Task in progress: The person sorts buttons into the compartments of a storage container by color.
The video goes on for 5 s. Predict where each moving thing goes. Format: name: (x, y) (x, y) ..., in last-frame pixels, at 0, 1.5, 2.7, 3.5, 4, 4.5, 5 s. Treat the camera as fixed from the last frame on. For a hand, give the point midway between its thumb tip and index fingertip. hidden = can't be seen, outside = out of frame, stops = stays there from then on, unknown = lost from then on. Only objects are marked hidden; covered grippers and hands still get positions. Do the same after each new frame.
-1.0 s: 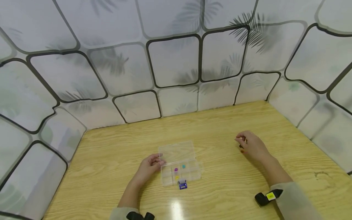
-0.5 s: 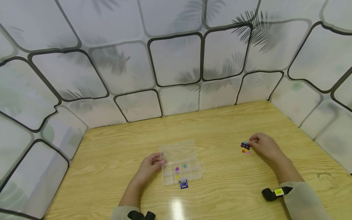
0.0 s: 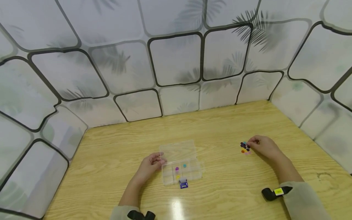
light purple button: hidden (247, 145) (222, 148) (187, 161) (176, 166) (177, 171) (177, 171)
right hand: (247, 143) (246, 145) (222, 148) (188, 160) (176, 164) (179, 162) (195, 153)

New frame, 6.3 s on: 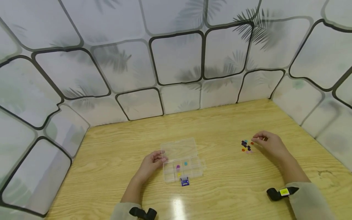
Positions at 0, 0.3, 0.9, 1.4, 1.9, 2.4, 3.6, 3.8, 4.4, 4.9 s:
orange button: (252, 143) (252, 143) (250, 143) (250, 144) (246, 140) (234, 142) (188, 165) (187, 168) (188, 174) (188, 174)
right hand: (252, 138) (251, 141) (250, 143) (250, 143) (246, 141) (234, 142) (188, 165) (187, 168) (191, 165) (207, 158)

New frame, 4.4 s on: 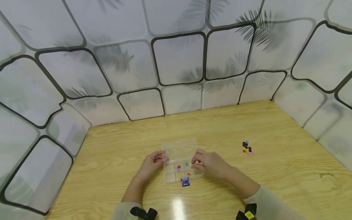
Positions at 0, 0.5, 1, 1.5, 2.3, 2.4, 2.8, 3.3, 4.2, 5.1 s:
right hand: (192, 165) (208, 159) (226, 155) (241, 146) (244, 150) stops

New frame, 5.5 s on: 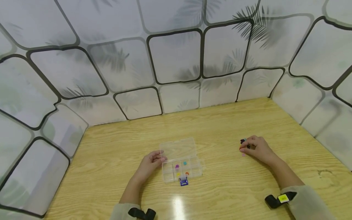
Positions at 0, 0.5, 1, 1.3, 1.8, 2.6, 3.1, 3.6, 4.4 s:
orange button: (240, 149) (240, 148) (241, 148) (240, 148) (228, 151) (197, 160) (187, 169) (189, 172) (189, 172)
right hand: (240, 149) (240, 150) (241, 150) (240, 149) (228, 152) (198, 160) (186, 167) (189, 166) (204, 157)

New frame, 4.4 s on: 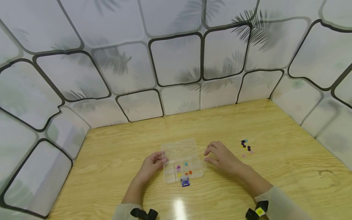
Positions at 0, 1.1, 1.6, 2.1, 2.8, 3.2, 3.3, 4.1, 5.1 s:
right hand: (205, 158) (241, 151) (243, 154) (243, 157) (244, 157) (243, 156) (243, 156) (244, 157) (246, 156)

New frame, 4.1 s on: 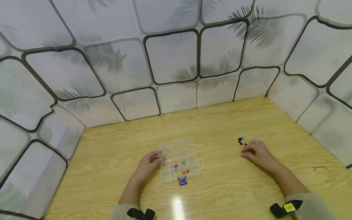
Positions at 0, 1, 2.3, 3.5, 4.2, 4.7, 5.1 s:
pink button: (241, 154) (242, 158) (241, 157) (194, 157) (192, 160) stops
right hand: (241, 155) (242, 154) (242, 157) (195, 157) (197, 155) (214, 151) (233, 147)

